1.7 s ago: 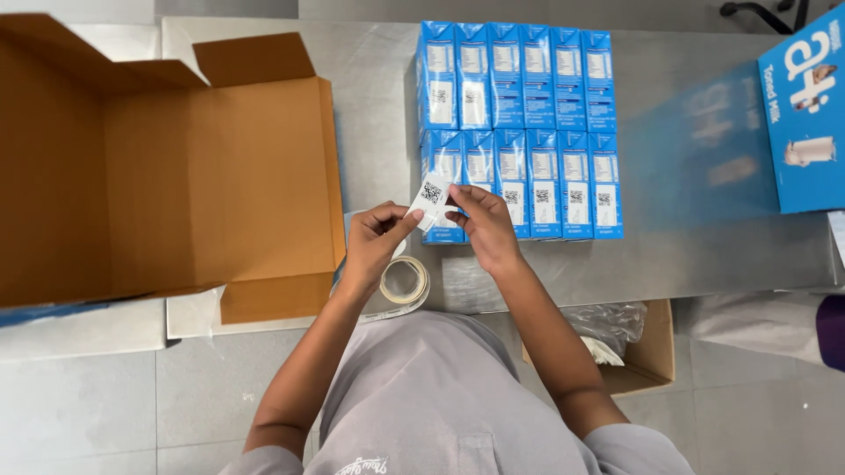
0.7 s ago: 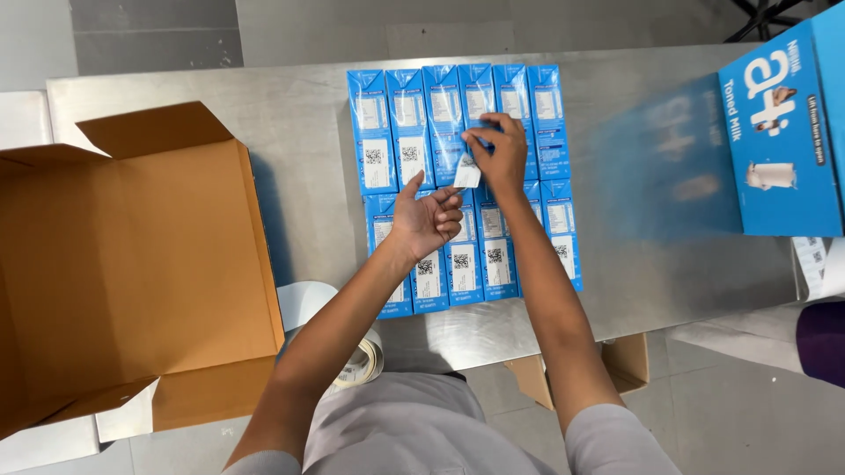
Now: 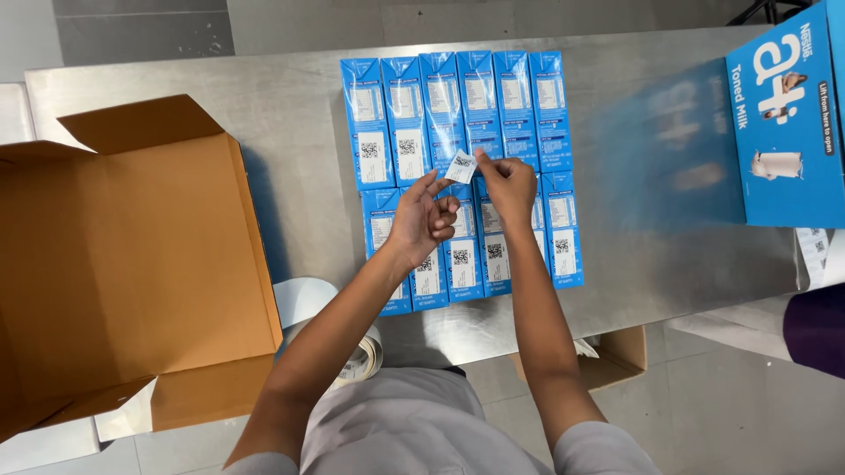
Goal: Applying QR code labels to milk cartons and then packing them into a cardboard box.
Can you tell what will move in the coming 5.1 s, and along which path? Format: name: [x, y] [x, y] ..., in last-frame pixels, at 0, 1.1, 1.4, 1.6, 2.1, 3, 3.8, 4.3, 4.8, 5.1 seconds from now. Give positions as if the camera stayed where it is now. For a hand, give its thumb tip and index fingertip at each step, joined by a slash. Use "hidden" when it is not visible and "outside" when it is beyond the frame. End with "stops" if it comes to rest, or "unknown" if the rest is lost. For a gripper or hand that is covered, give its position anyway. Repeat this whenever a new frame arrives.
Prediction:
white QR code label: [461, 168] [459, 157] [446, 145] [444, 146] [443, 148] [449, 136] stops
roll of QR code labels: [357, 360] [357, 360] [357, 360] [357, 360] [357, 360] [357, 360] [350, 363] [341, 369] [344, 352] [342, 361]
left hand: [433, 171]/[454, 182] [429, 173]/[447, 181] [422, 164]/[444, 170] [424, 165]/[446, 169] [421, 167]/[444, 170] [255, 352]/[255, 344] [290, 377]/[288, 365] [281, 358]/[282, 352] [289, 345]/[291, 333] [292, 349]/[290, 339]
right hand: [478, 152]/[483, 171] [472, 141]/[477, 134] [446, 131]/[451, 122] [445, 131]/[450, 122] [431, 130]/[468, 85] [385, 272]/[401, 243] [333, 373]/[331, 355] [315, 375]/[309, 358] [303, 328]/[301, 318] [298, 358]/[294, 349]

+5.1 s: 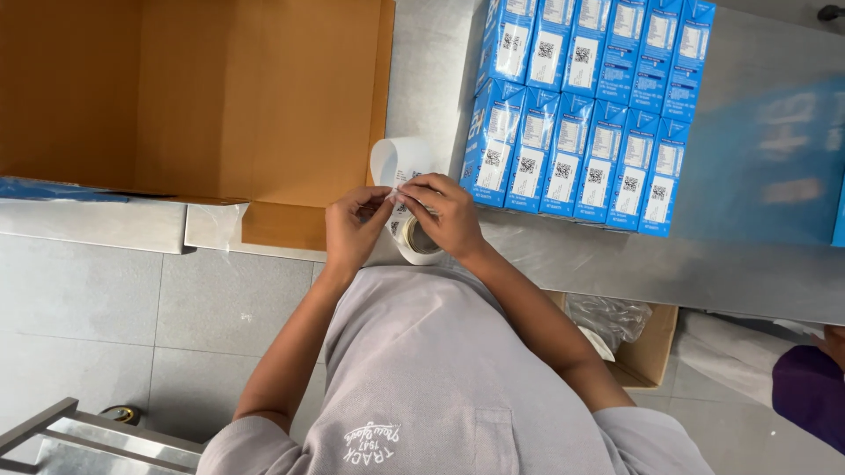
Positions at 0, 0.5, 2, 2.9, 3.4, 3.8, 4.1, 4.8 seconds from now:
white QR code label: hidden [404, 197] [528, 171] [637, 66] [637, 63] [628, 67] [647, 68] [647, 68]
roll of QR code labels: [421, 236] [425, 238] [436, 243] [436, 243] [436, 243] [436, 243] [436, 243] [449, 223]
left hand: [391, 199]/[389, 192] [395, 205]/[396, 201] [497, 181]/[500, 179] [592, 79]/[608, 91] [591, 74]/[609, 89] [585, 75]/[603, 90] [541, 105]/[564, 125] [422, 243]/[402, 220]
right hand: [402, 200]/[402, 189] [407, 209]/[406, 199] [538, 168]/[536, 161] [632, 63]/[639, 58] [630, 58]/[671, 31] [611, 62]/[654, 40] [594, 105]/[648, 63] [479, 191]/[489, 173]

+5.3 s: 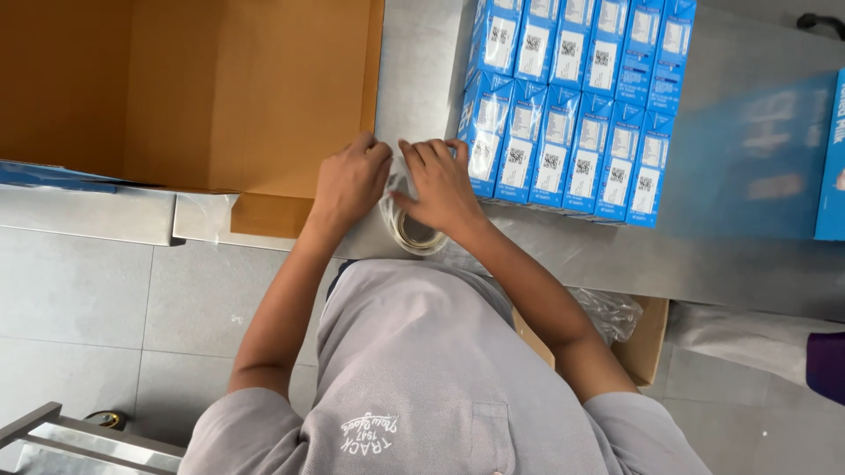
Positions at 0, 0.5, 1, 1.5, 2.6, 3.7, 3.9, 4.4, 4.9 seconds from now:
white QR code label: hidden hidden hidden [381, 196] [536, 144] [672, 59] [657, 59] [647, 65] [638, 67]
roll of QR code labels: [419, 228] [414, 227] [410, 231] [411, 229] [401, 225] stops
left hand: [387, 162]/[384, 157] [374, 196]/[369, 188] [379, 196]/[378, 191] [372, 191]/[366, 185] [515, 161]/[510, 166] [619, 74]/[637, 95] [607, 73]/[628, 92] [602, 80]/[622, 95] [598, 79]/[619, 95]
right hand: [388, 194]/[404, 139] [414, 141]/[417, 130] [384, 196]/[383, 187] [428, 151]/[427, 150] [555, 153]/[546, 148] [664, 59]/[670, 61] [647, 58]/[652, 59] [636, 64]/[644, 62] [615, 68]/[648, 55]

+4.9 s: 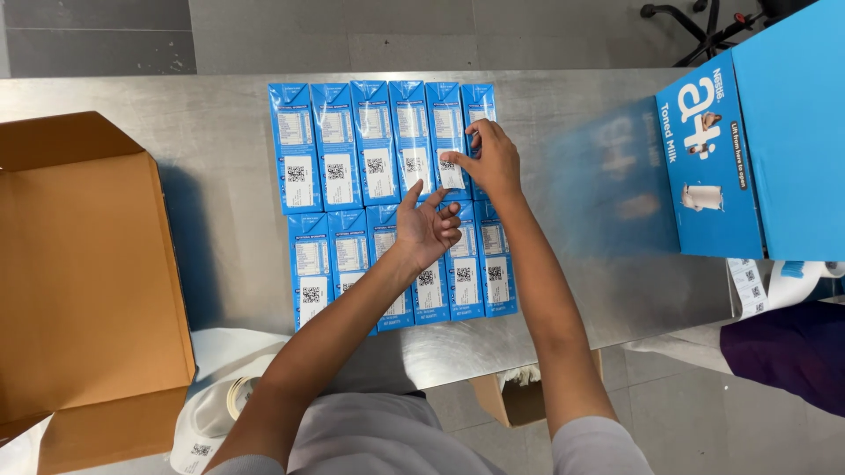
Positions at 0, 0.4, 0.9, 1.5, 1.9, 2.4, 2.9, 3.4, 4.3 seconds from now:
white QR code label: [450, 169] [464, 136] stops
roll of QR code labels: [247, 400] [247, 400] [247, 400] [260, 357] [245, 373] [250, 385] [253, 384] stops
white label backing strip: hidden hidden hidden hidden hidden hidden [411, 360] [415, 344] [411, 339]
left hand: [421, 181]/[452, 187] [401, 283]/[432, 304] [182, 400]/[169, 397] [208, 415]/[203, 411] [193, 400]/[187, 397] [203, 401]/[191, 396] [205, 385]/[206, 378] [218, 377]/[221, 371] [221, 369]/[226, 365]
right hand: [440, 159]/[470, 136] [444, 179]/[470, 145] [292, 313]/[297, 293] [217, 399]/[218, 387] [209, 391]/[195, 366] [210, 383]/[209, 378] [213, 387]/[208, 374] [224, 381]/[221, 371] [226, 379]/[223, 371]

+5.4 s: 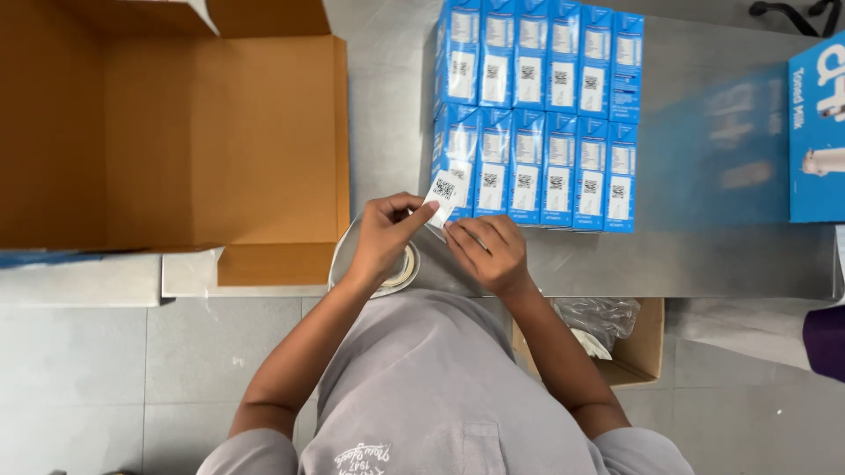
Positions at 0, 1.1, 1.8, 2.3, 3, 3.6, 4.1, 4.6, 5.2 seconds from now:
white QR code label: [442, 197] [641, 86] [635, 80] [620, 89] [632, 76] stops
roll of QR code labels: [395, 267] [395, 267] [395, 267] [395, 267] [395, 267] [404, 241] [402, 243] [399, 248] [402, 241]
white label backing strip: hidden [504, 251] [504, 251] [504, 251] [504, 251] [523, 252] [526, 267] [518, 274] [556, 235]
left hand: [435, 206]/[437, 213] [599, 89]/[622, 111] [596, 83]/[619, 105] [595, 103]/[623, 136] [348, 195]/[349, 200] [344, 240]/[352, 225] [398, 191]/[396, 173] [386, 206]/[393, 202] [392, 212]/[396, 211]
right hand: [450, 228]/[454, 225] [638, 82]/[642, 80] [626, 75]/[651, 68] [608, 79]/[634, 79] [552, 131]/[568, 121] [456, 231]/[439, 200] [419, 196]/[418, 167] [408, 205]/[403, 198] [413, 211]/[406, 209]

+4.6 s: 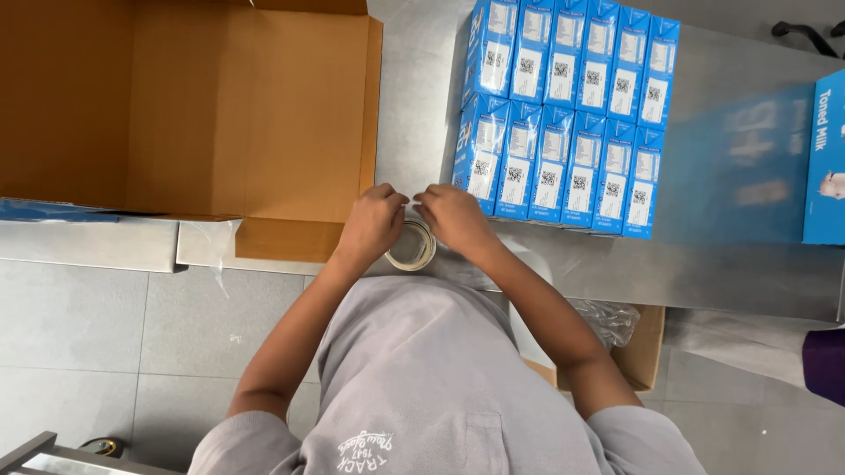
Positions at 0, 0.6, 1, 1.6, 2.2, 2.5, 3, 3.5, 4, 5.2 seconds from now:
roll of QR code labels: [409, 245] [413, 239] [414, 239] [408, 241] [409, 243] [417, 238] [426, 228] [435, 229] [418, 244] [409, 223]
white label backing strip: [526, 284] [567, 248] [567, 246] [566, 246] [567, 254] [505, 254] [610, 307] [670, 326] [620, 325] hidden
left hand: [400, 202]/[407, 199] [404, 209]/[409, 207] [408, 209]/[413, 207] [417, 215]/[414, 211] [423, 218]/[426, 196] [418, 204]/[425, 201] [411, 188]/[404, 180] [413, 193]/[409, 183] [399, 205]/[397, 196] [360, 211]/[369, 190]
right hand: [421, 203]/[418, 195] [426, 210]/[419, 206] [427, 213]/[425, 206] [432, 214]/[426, 213] [433, 212]/[436, 195] [456, 202]/[461, 196] [646, 261]/[650, 258] [678, 340]/[687, 342] [616, 328]/[617, 323] [496, 255]/[493, 234]

